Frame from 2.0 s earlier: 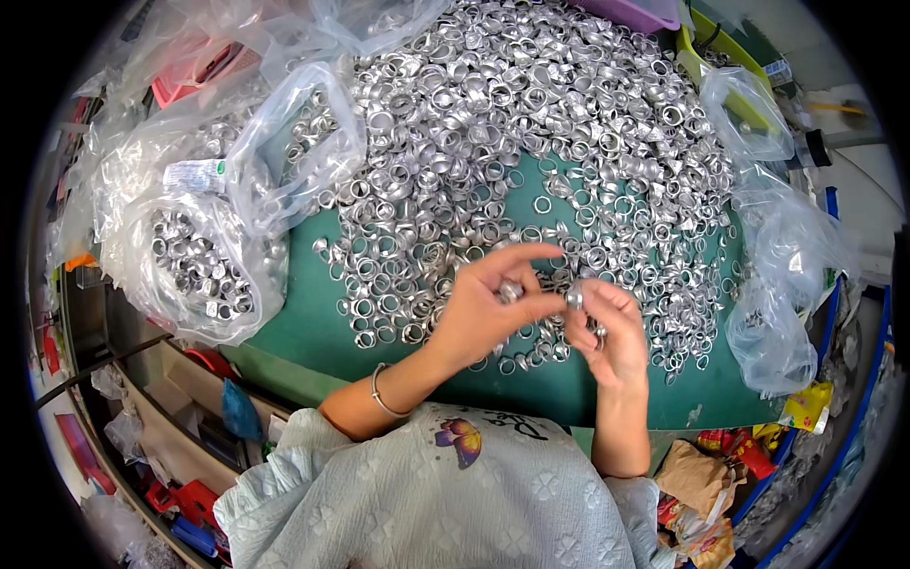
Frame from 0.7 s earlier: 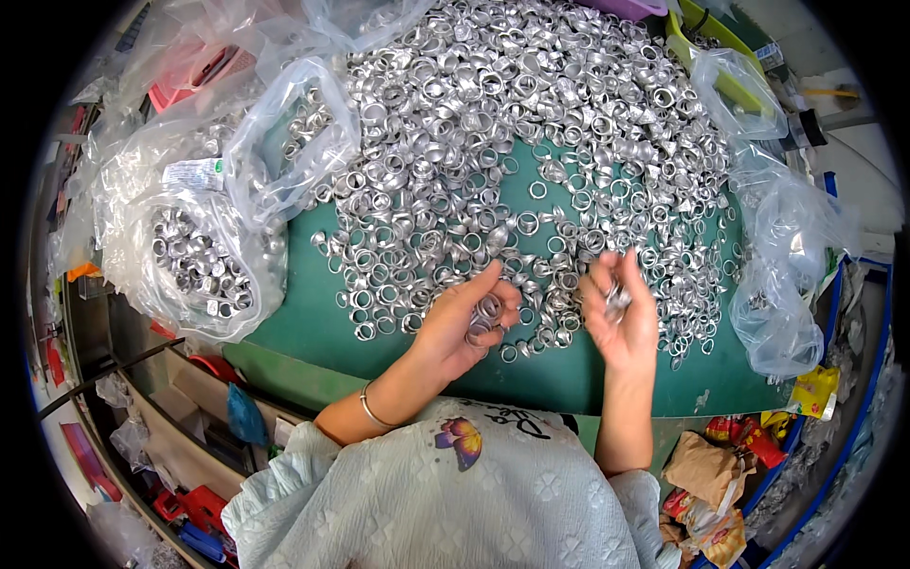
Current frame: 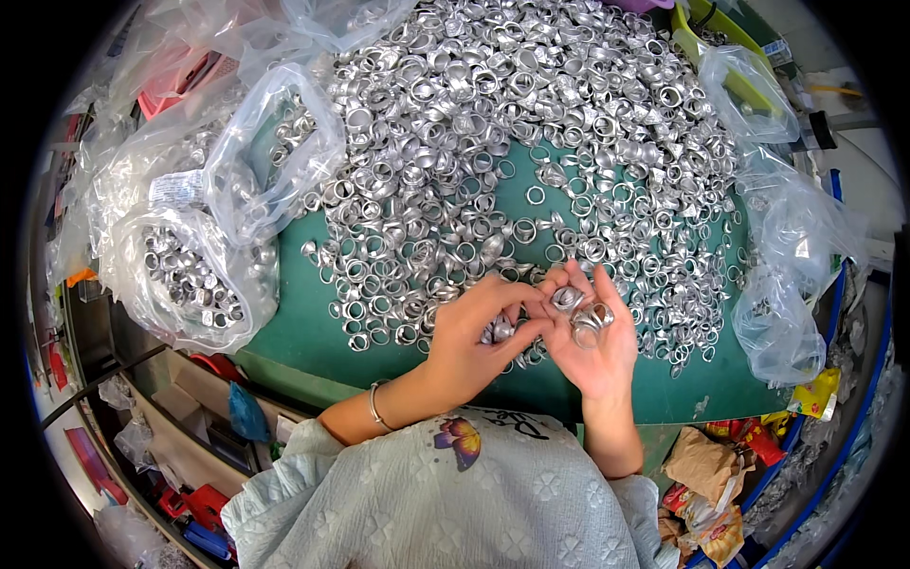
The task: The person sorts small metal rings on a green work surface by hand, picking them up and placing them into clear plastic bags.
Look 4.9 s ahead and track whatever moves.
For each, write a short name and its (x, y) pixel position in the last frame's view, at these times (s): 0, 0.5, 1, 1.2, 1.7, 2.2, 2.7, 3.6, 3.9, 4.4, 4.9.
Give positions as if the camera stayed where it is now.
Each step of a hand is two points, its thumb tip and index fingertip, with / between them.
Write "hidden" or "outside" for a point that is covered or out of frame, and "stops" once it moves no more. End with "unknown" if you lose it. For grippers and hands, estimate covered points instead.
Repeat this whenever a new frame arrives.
bunch of silver rings: (584, 316) (591, 340) (575, 332) (574, 336) (574, 341) (589, 356) (587, 358) (581, 255) hidden hidden hidden
bunch of silver rings: (499, 330) (501, 318) (500, 324) (498, 340) (496, 356) (493, 355) (490, 355) hidden hidden hidden (475, 295)
left hand: (542, 327)/(541, 297) (544, 322)/(547, 308) (535, 322)/(545, 336) (542, 345)/(551, 343) (544, 362)/(555, 352) (538, 358)/(545, 348) (537, 357)/(548, 347) (497, 246)/(499, 225) (492, 234)/(492, 226) (519, 222)/(514, 216) (509, 242)/(526, 263)
right hand: (604, 267)/(575, 263) (612, 293)/(564, 268) (611, 305)/(565, 284) (608, 313)/(568, 288) (589, 342)/(576, 301) (562, 361)/(576, 328) (556, 364)/(569, 328) (550, 247)/(553, 231) (555, 255)/(558, 250) (559, 222)/(575, 216) (559, 226)/(578, 227)

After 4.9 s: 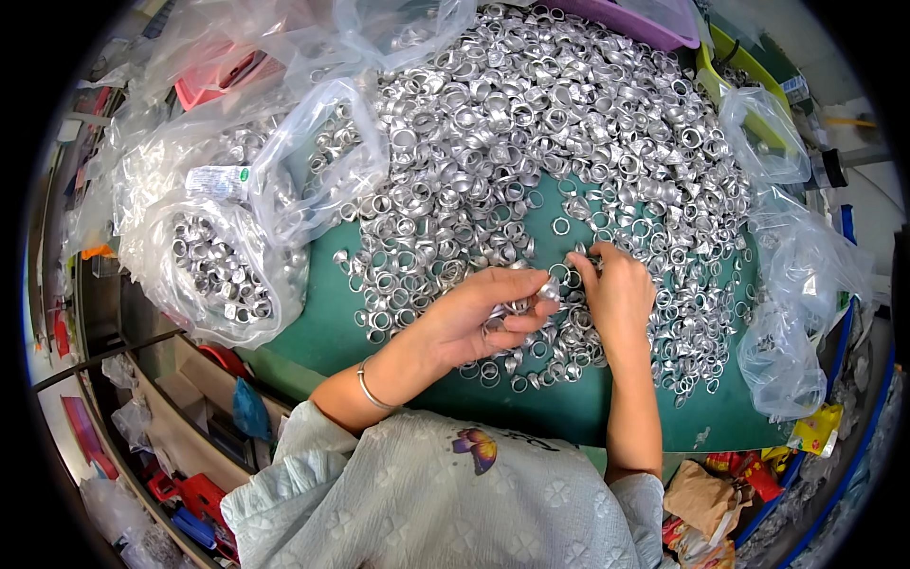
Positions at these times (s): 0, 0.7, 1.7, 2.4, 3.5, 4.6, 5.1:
bunch of silver rings: hidden (594, 350) (641, 269) (601, 355) hidden (572, 320) (573, 340)
bunch of silver rings: (500, 316) (511, 342) (522, 285) (530, 327) hidden (456, 333) (467, 350)
silver ring: (549, 290) (550, 314) (555, 255) (578, 333) hidden hidden hidden
silver ring: hidden hidden hidden hidden hidden (497, 297) (507, 319)
left hand: (535, 269)/(549, 289) (541, 310)/(561, 305) (564, 255)/(575, 268) (565, 328)/(577, 335) (494, 253)/(498, 238) (494, 292)/(511, 297) (500, 311)/(520, 318)
right hand: (580, 256)/(597, 258) (576, 312)/(565, 295) (602, 266)/(603, 242) (563, 350)/(568, 314) (543, 269)/(547, 255) (544, 304)/(542, 316) (545, 325)/(540, 322)

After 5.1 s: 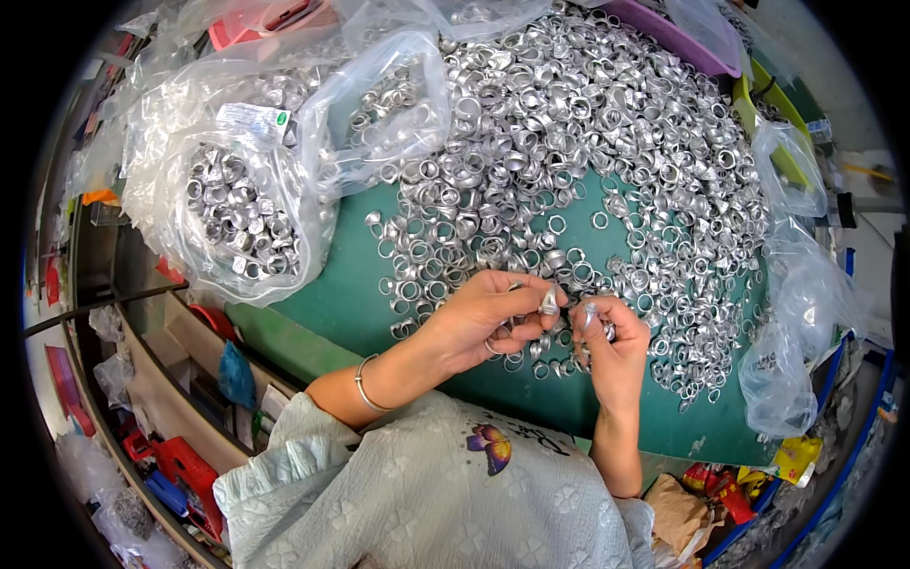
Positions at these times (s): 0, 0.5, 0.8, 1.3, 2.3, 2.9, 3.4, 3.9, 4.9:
bunch of silver rings: (606, 331) (579, 352) (619, 366) (583, 283) (574, 354) hidden hidden (606, 331) (556, 348)
bunch of silver rings: (505, 329) (511, 366) (495, 323) (501, 274) hidden (470, 341) (496, 338) (490, 346) (477, 363)
silver ring: (549, 302) (557, 341) hidden hidden hidden hidden hidden hidden hidden
left hand: (545, 293)/(561, 302) (549, 327)/(562, 336) (518, 317)/(534, 309) (515, 264)/(514, 260) (531, 318)/(542, 323) (491, 310)/(511, 313) (539, 356)/(552, 313) (491, 292)/(506, 273) (520, 326)/(537, 337)
right hand: (580, 313)/(575, 310) (552, 348)/(561, 312) (645, 319)/(622, 345) (551, 277)/(552, 261) (531, 344)/(535, 308) (541, 265)/(548, 253) (547, 329)/(541, 323) (580, 313)/(588, 295) (516, 352)/(518, 306)

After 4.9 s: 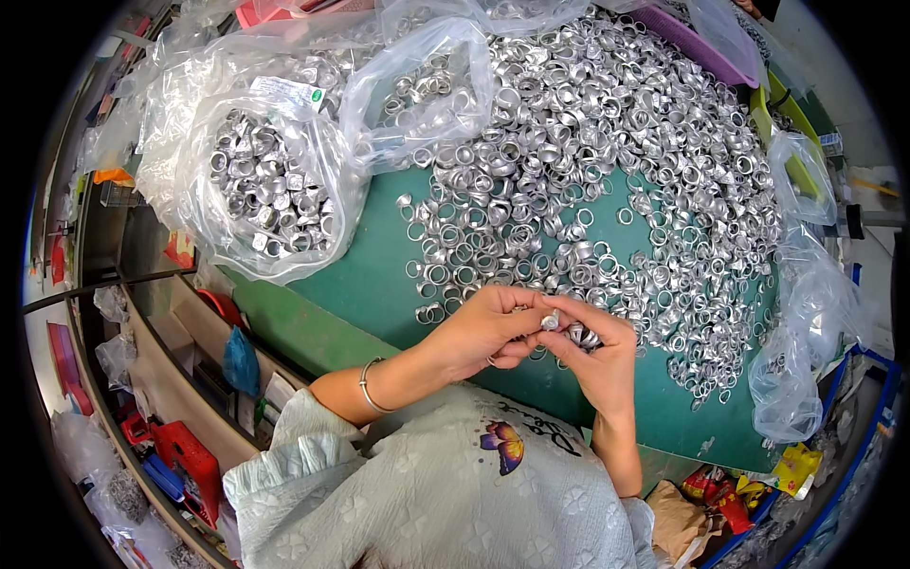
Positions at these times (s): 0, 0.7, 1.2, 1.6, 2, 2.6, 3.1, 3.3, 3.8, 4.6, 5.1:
bunch of silver rings: (583, 336) (568, 311) (579, 313) (587, 314) (555, 328) (570, 331) (582, 333) (576, 352) hidden hidden hidden
bunch of silver rings: (505, 349) (467, 303) (444, 276) (446, 281) (447, 286) hidden hidden hidden hidden hidden hidden
left hand: (550, 312)/(564, 325) (480, 278)/(483, 261) (472, 265)/(468, 262) (490, 289)/(497, 293) (470, 275)/(463, 267) (484, 291)/(482, 280) (496, 329)/(496, 297) (480, 323)/(477, 297) (470, 320)/(464, 295) (497, 316)/(502, 286) (504, 314)/(506, 292)
right hand: (544, 339)/(548, 293) (545, 296)/(552, 273) (525, 303)/(526, 289) (554, 314)/(562, 284) (536, 323)/(542, 297) (523, 281)/(527, 278) (556, 323)/(555, 319) (553, 333)/(556, 326) (551, 339)/(560, 325) (559, 314)/(562, 312) (571, 311)/(576, 307)

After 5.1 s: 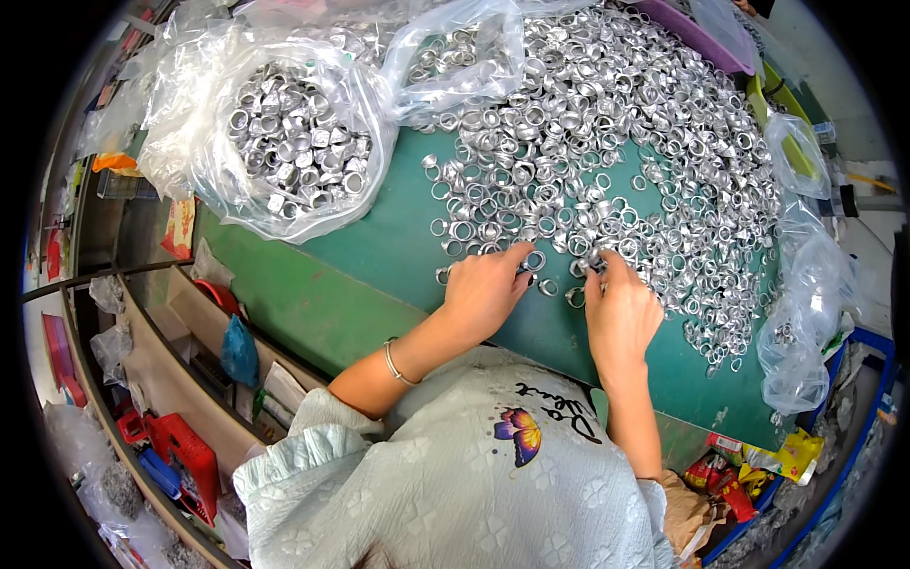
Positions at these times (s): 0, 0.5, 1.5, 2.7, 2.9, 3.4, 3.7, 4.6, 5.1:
bunch of silver rings: hidden hidden (600, 340) (629, 342) (617, 353) (624, 350) (603, 359) (612, 364) (609, 358)
bunch of silver rings: hidden hidden (520, 324) (550, 334) (555, 337) (550, 338) (539, 342) (551, 333) (549, 331)
silver ring: (547, 286) (550, 288) (564, 321) hidden hidden hidden hidden hidden hidden
left hand: (526, 276)/(529, 253) (505, 270)/(499, 257) (546, 302)/(550, 320) (567, 349)/(590, 286) (564, 349)/(592, 279) (559, 346)/(589, 279) (565, 352)/(589, 312) (583, 340)/(579, 347) (587, 338)/(576, 342)
right hand: (594, 270)/(599, 267) (562, 296)/(569, 280) (571, 326)/(572, 302) (675, 327)/(644, 331) (643, 329)/(619, 333) (596, 346)/(601, 334) (575, 351)/(583, 340) (568, 366)/(582, 325) (562, 363)/(581, 319)

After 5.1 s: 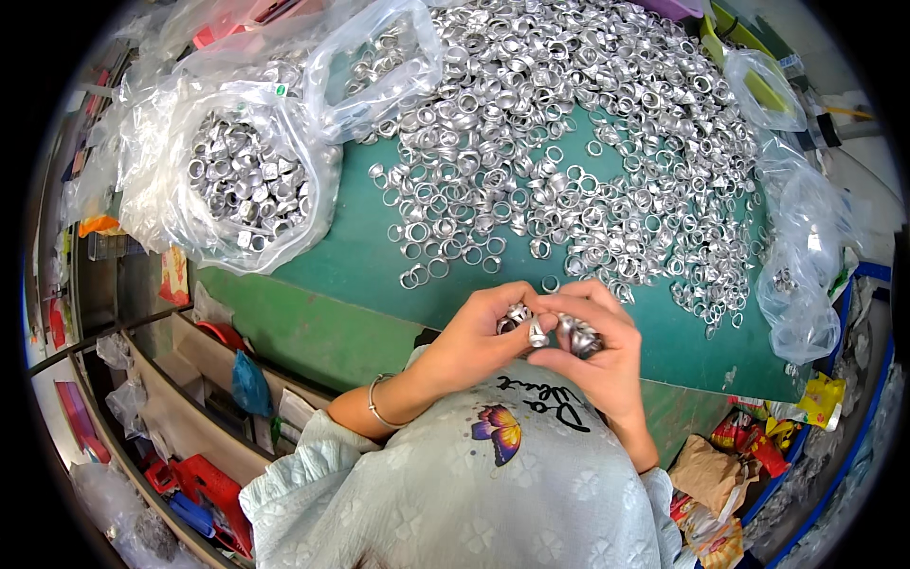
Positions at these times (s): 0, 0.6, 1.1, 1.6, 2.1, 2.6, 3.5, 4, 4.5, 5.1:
bunch of silver rings: (580, 337) (612, 295) (643, 298) (620, 322) (601, 324) (628, 306) (619, 287) (612, 275) (604, 290) (678, 270)
bunch of silver rings: (515, 319) (564, 288) (568, 281) (561, 286) (561, 276) (557, 273) (556, 286) (568, 281) (565, 281) (577, 276)
left hand: (555, 320)/(546, 326) (592, 295)/(594, 297) (568, 236)/(610, 233) (540, 226)/(597, 269) (545, 229)/(593, 238) (553, 237)/(566, 228) (578, 225)/(636, 222) (582, 227)/(633, 228) (576, 230)/(622, 233) (590, 229)/(628, 239)
right hand: (532, 350)/(542, 301) (594, 292)/(594, 282) (668, 274)/(659, 262) (629, 290)/(615, 288) (600, 291)/(584, 285) (649, 271)/(628, 275) (541, 296)/(551, 247) (639, 302)/(645, 260) (594, 302)/(596, 263) (684, 262)/(678, 249)

